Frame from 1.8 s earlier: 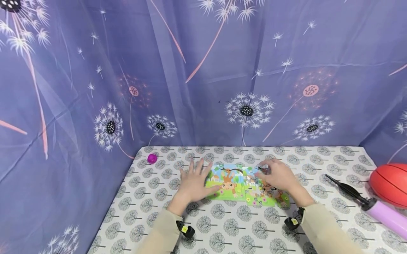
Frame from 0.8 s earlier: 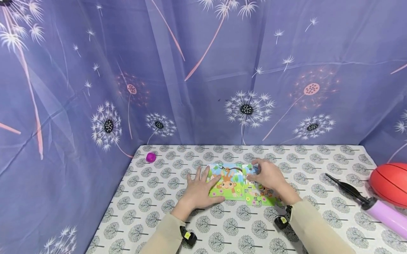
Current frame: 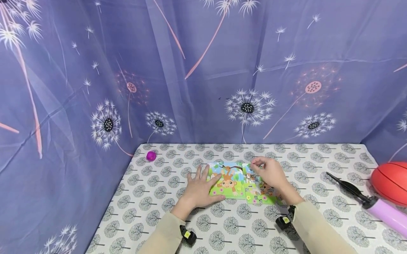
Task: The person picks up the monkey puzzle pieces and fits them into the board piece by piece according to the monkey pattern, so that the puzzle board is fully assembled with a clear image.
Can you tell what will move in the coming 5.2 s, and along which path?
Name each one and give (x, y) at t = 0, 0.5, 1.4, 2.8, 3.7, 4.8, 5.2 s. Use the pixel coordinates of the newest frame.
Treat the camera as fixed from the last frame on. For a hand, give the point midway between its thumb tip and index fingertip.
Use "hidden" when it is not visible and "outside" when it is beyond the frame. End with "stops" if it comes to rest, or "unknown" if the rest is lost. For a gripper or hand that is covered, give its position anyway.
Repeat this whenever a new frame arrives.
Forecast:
puzzle corner piece with sky and leaves: (247, 169) (237, 168) (218, 167) stops
right hand: (253, 165) (241, 165) (223, 166) (262, 161) (262, 168) (267, 168) (268, 167)

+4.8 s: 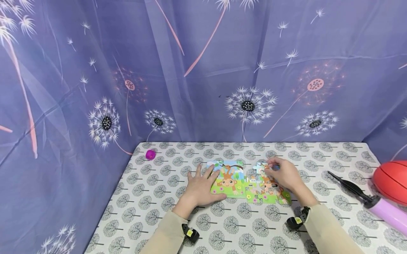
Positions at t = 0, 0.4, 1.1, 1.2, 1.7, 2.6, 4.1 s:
puzzle piece with monkey tail on branch: (261, 168) (263, 168) (243, 166) (239, 166) (227, 167) stops
right hand: (267, 167) (269, 166) (251, 162) (247, 163) (235, 164) (231, 164) (274, 161)

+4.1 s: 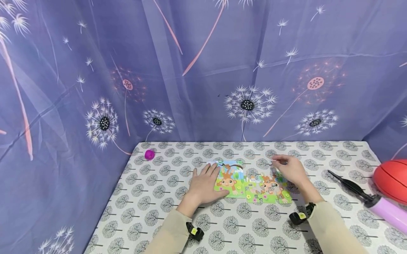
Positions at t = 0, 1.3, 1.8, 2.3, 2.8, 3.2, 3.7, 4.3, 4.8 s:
puzzle corner piece with sky and branch tip: (275, 169) (276, 168) (275, 168) (274, 164) (259, 164) (243, 167) (236, 168) stops
right hand: (273, 160) (278, 165) (281, 164) (280, 161) (264, 160) (249, 163) (241, 164) stops

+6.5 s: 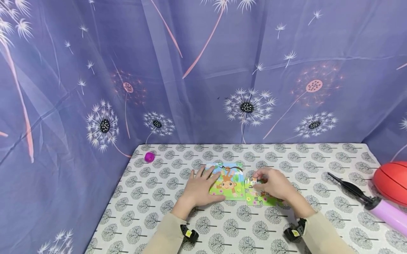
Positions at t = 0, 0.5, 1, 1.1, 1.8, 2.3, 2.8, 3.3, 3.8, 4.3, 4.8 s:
puzzle piece with white house and grass: (252, 182) (251, 183) (248, 181) (246, 180) (225, 177) (216, 180) stops
right hand: (255, 183) (257, 182) (254, 179) (252, 176) (231, 174) (222, 175) (220, 175) (221, 178) (221, 181) (222, 180) (246, 173)

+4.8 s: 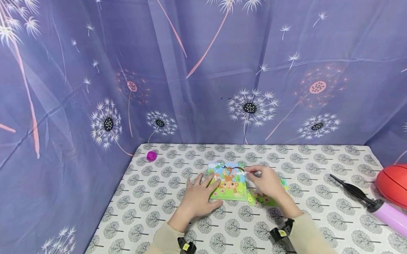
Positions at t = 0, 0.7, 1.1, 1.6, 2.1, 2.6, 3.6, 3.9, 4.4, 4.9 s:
puzzle piece with monkey face: (269, 184) (268, 184) (268, 184) (268, 184) (267, 184) (266, 185) (237, 182) (229, 180) stops
right hand: (248, 173) (268, 185) (269, 187) (269, 187) (269, 186) (269, 181) (241, 175) (233, 175) stops

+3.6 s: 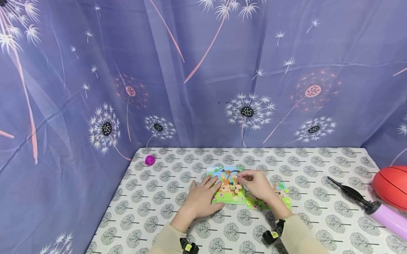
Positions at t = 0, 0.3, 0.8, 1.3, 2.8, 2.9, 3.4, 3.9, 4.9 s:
puzzle piece with monkey face: (235, 185) (227, 183) stops
puzzle piece with monkey ear and bush: (281, 187) (281, 187) (281, 187) (281, 187) (281, 187) (281, 187) (279, 186) (279, 187) (268, 179)
right hand: (239, 178) (232, 178) (230, 178) (230, 178) (270, 173) (274, 174) (282, 186) (280, 187) (274, 178)

